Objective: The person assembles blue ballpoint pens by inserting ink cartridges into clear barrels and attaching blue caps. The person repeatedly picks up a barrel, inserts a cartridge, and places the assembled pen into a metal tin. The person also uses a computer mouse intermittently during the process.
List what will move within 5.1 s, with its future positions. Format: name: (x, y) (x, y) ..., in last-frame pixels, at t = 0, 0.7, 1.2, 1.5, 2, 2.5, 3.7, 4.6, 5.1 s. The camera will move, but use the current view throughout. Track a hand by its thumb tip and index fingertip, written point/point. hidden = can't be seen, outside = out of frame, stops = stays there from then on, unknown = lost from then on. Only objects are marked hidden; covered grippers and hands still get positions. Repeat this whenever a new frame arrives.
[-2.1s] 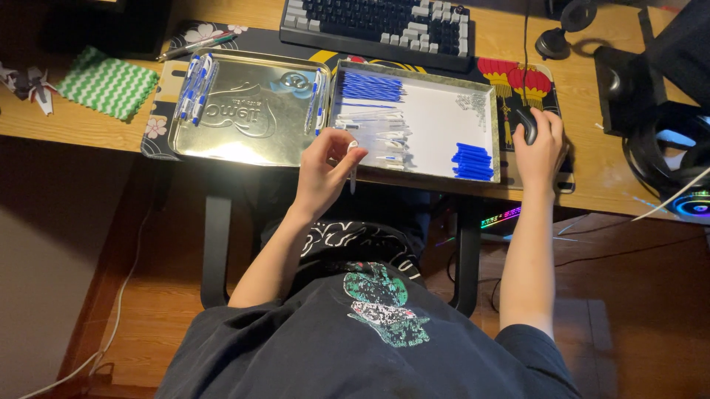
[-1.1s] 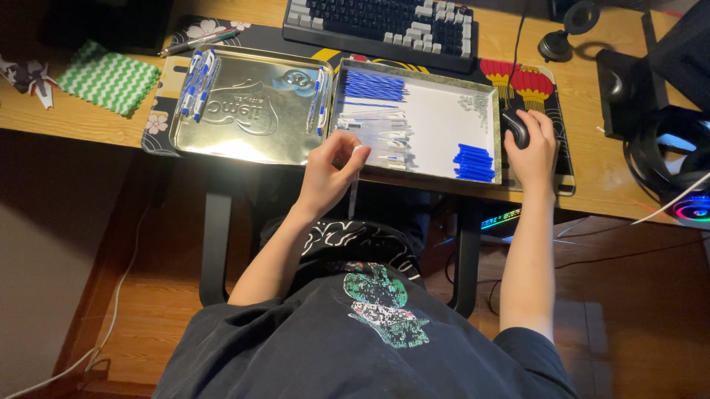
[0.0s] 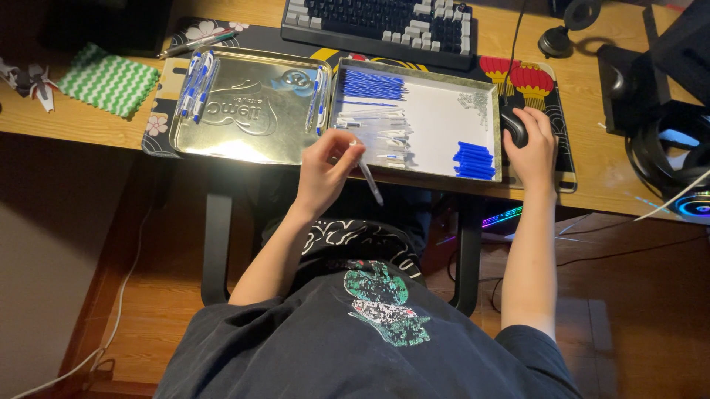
black computer mouse: (516, 129) (525, 125) (535, 125) (532, 127) (534, 127) (540, 126) (543, 144) stops
clear pen barrel: (367, 174) (356, 160) (335, 150) (336, 154) (348, 163) (347, 160) (323, 166) (341, 148) (342, 144)
left hand: (366, 144)/(364, 145) (355, 140)/(352, 139) (325, 126)/(340, 124) (333, 129)/(335, 121) (335, 128)/(328, 128) (327, 122)/(335, 114) (313, 121)/(317, 125) (356, 136)/(359, 132) (364, 142)/(364, 121)
right hand: (504, 132)/(513, 111) (520, 129)/(533, 110) (531, 121)/(542, 111) (524, 126)/(539, 113) (528, 130)/(541, 115) (533, 111)/(541, 100) (399, 85)/(398, 86) (430, 103)/(427, 100) (420, 104)/(418, 103)

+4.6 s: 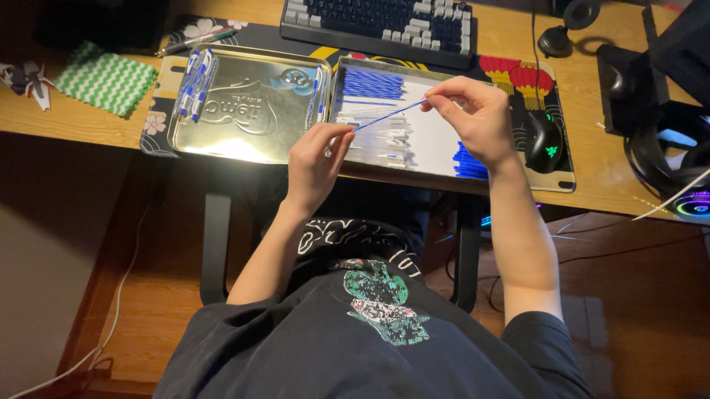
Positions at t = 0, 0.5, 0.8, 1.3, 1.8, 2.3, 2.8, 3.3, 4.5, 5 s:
black computer mouse: (543, 140) (543, 140) (543, 140) (543, 140) (543, 140) (543, 140) (543, 140) (543, 140) (540, 125) (538, 120)
clear pen barrel: (337, 144) (339, 140) (364, 107) (371, 120) (387, 120) (394, 129) (393, 128) (391, 131) (353, 168) (360, 172)
thin blue ink cartridge: (392, 114) (386, 115) (417, 54) hidden hidden hidden hidden hidden hidden hidden
blue pen cap: hidden hidden hidden hidden (471, 144) (444, 109) (434, 116) (428, 120) (332, 139) hidden
left hand: (353, 132)/(356, 128) (360, 138)/(361, 116) (383, 90)/(394, 93) (400, 92)/(403, 93) (402, 121)/(409, 113) (419, 124)/(424, 121) (418, 123)/(424, 120) (418, 128)/(420, 122) (324, 125)/(339, 152) (339, 132)/(350, 139)
right hand: (427, 99)/(424, 96) (417, 100)/(415, 99) (448, 20)/(443, 16) (479, 78)/(472, 84) (470, 146)/(474, 149) (440, 112)/(443, 91) (424, 120)/(428, 107) (428, 121)/(432, 110) (530, 130)/(550, 110) (528, 125)/(549, 105)

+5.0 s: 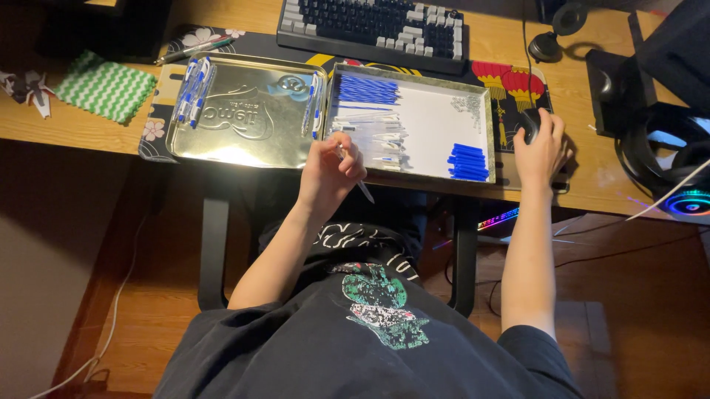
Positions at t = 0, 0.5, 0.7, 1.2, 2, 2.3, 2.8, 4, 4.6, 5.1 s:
clear pen barrel: (356, 177) (345, 163) (347, 166) (331, 155) (225, 113) (223, 106) (227, 103) (205, 92) stops
pair of clear pen barrels: hidden hidden hidden hidden hidden hidden hidden hidden (369, 124) (351, 108)
left hand: (335, 140)/(346, 146) (309, 126)/(333, 135) (311, 127)/(328, 130) (291, 121)/(306, 122) (222, 120)/(219, 118) (221, 121)/(219, 118) (225, 120)/(224, 116) (323, 124)/(323, 114) (349, 140)/(349, 137) (342, 134)/(349, 108)

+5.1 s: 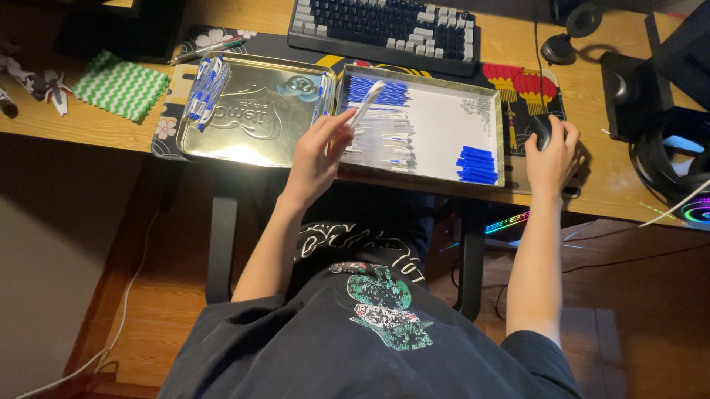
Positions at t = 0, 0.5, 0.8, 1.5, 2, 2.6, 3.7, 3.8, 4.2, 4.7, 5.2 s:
pair of clear pen barrels: (359, 111) (353, 113) (349, 121) (328, 110) (328, 109) (326, 130) (334, 139) (335, 140) (336, 140) (337, 136) (313, 124)
left hand: (350, 136)/(357, 111) (350, 136)/(349, 116) (353, 138)/(347, 123) (333, 127)/(335, 115) (340, 133)/(321, 95) (331, 120)/(339, 113) (338, 127)/(339, 110) (338, 129)/(340, 112) (342, 132)/(342, 120) (343, 132)/(344, 125) (317, 121)/(324, 115)
right hand: (534, 137)/(549, 119) (534, 137)/(552, 118) (534, 137)/(552, 118) (535, 137)/(551, 118) (534, 138)/(550, 118) (534, 136)/(552, 115) (534, 134)/(550, 116) (534, 134)/(551, 114) (533, 134)/(551, 115) (533, 133)/(550, 114) (542, 124)/(554, 114)

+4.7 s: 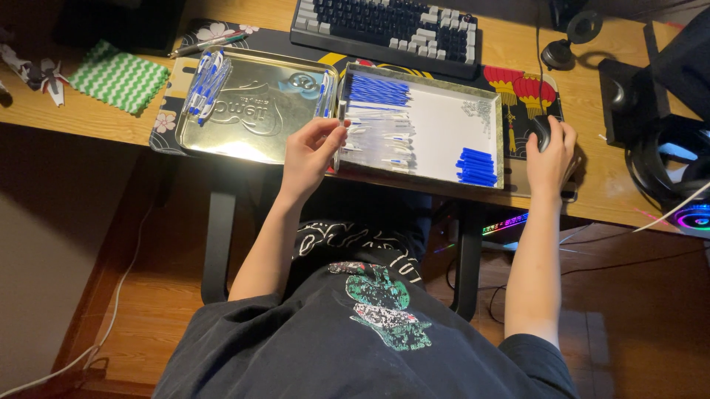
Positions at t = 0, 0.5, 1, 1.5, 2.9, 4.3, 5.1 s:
black computer mouse: (540, 133) (546, 133) (549, 152) stops
pair of clear pen barrels: (339, 134) (316, 121) (327, 96) (318, 95) (375, 138) (329, 128) (373, 122)
left hand: (346, 130)/(347, 123) (321, 118)/(327, 112) (325, 93)/(325, 77) (317, 92)/(313, 75) (391, 139)/(398, 127) (347, 120)/(348, 112) (394, 126)/(396, 110)
right hand: (533, 136)/(550, 118) (542, 128)/(554, 118) (464, 118)/(465, 132) (471, 110)/(469, 116) (396, 130)/(397, 121) (397, 97)/(389, 96) (414, 108)/(408, 106)

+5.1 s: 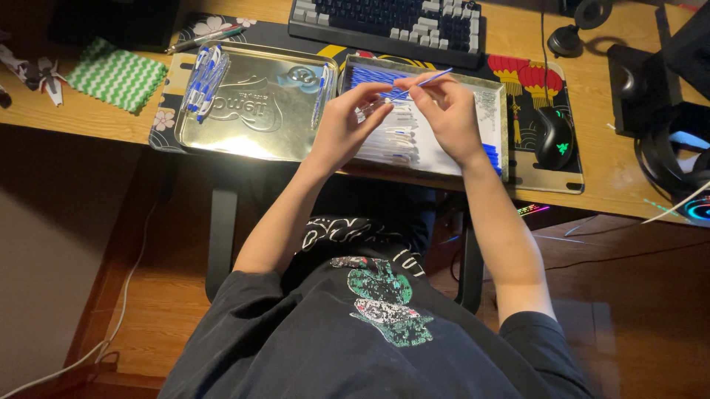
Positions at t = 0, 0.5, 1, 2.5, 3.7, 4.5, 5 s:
pair of clear pen barrels: (369, 104) (358, 115) (365, 117) (368, 121) (359, 122) stops
left hand: (391, 107)/(392, 91) (382, 112)/(381, 102) (389, 117)/(390, 107) (389, 120)/(389, 113) (381, 123)/(381, 113) stops
right hand: (411, 88)/(405, 86) (482, 134)/(479, 138) (468, 115)/(471, 120) (462, 101)/(464, 92) (427, 141)/(428, 135) (423, 139)/(422, 131) (493, 110)/(494, 111)

